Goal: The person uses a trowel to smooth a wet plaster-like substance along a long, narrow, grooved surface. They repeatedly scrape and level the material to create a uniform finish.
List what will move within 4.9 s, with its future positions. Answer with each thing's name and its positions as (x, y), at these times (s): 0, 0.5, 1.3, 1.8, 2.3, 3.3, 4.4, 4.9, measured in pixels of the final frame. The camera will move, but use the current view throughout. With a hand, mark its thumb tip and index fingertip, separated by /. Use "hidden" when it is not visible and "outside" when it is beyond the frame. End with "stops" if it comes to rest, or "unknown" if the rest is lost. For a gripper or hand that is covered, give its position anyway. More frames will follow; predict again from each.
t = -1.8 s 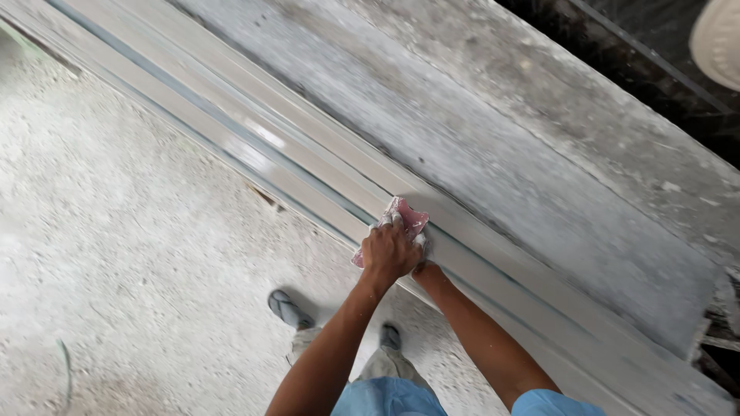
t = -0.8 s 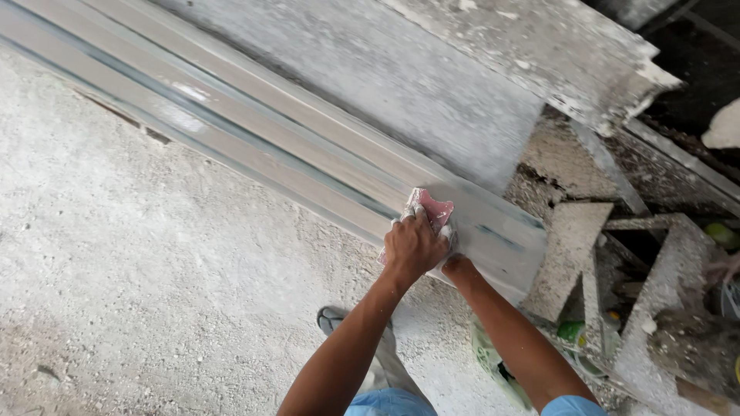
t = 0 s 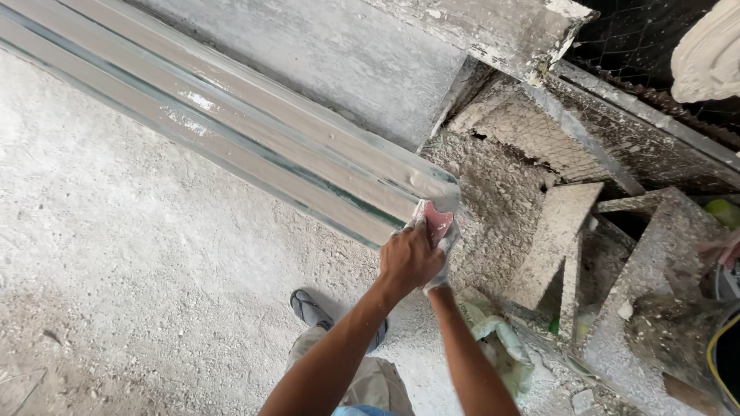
maroon plastic plaster scraper: (425, 233) (463, 255) (426, 245) (202, 223) (4, 149) outside outside outside
left hand: (437, 249)/(421, 231) (475, 277)/(457, 247) (415, 236)/(435, 228) (177, 230)/(193, 213) outside outside outside outside
right hand: (411, 239)/(415, 228) (453, 244)/(444, 239) (552, 183)/(543, 178) (374, 114)/(363, 107) (158, 59)/(149, 63) outside outside outside

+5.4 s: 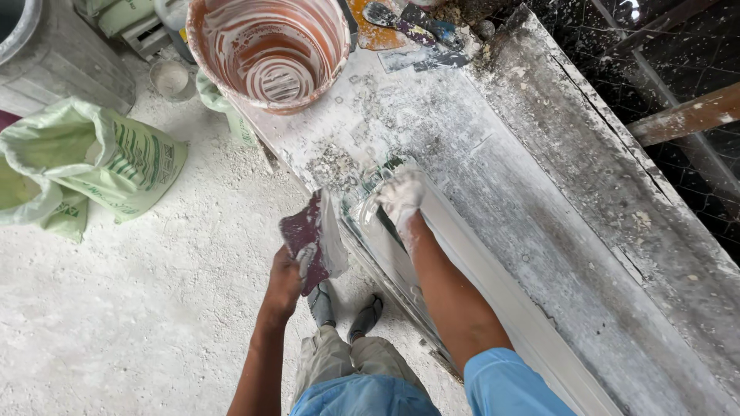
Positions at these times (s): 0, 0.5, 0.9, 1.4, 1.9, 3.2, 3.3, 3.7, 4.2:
maroon plastic plaster scraper: (313, 240) (356, 223) (356, 223) (360, 226) (383, 256) outside outside outside outside
left hand: (310, 252)/(318, 244) (370, 237)/(366, 211) (373, 244)/(368, 214) (374, 251)/(367, 217) (394, 280)/(386, 245) outside outside outside outside
right hand: (401, 167)/(392, 178) (348, 240)/(352, 226) (342, 241)/(346, 233) (345, 251)/(349, 244) (369, 270)/(375, 253) (557, 390)/(532, 374) (573, 409)/(548, 391) outside outside

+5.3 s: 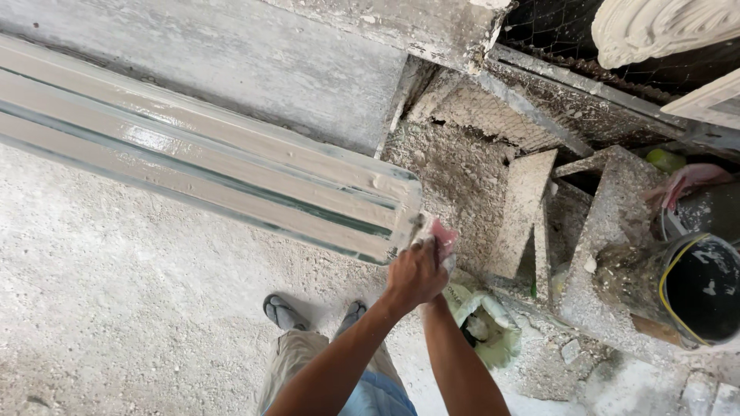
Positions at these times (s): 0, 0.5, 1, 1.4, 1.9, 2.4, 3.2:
maroon plastic plaster scraper: (430, 245) (366, 213) (326, 146) (420, 183) (490, 224) (445, 186) (512, 214)
left hand: (433, 262)/(429, 248) (350, 211)/(356, 199) (326, 158)/(330, 150) (434, 188)/(429, 190) (480, 231)/(486, 222) (432, 206)/(438, 203) (505, 219)/(518, 210)
right hand: (421, 239)/(423, 231) (417, 143)/(417, 160) (450, 159)/(440, 162) (435, 193)/(424, 186) (519, 208)/(511, 207) (555, 161)/(542, 158) (542, 184)/(531, 180)

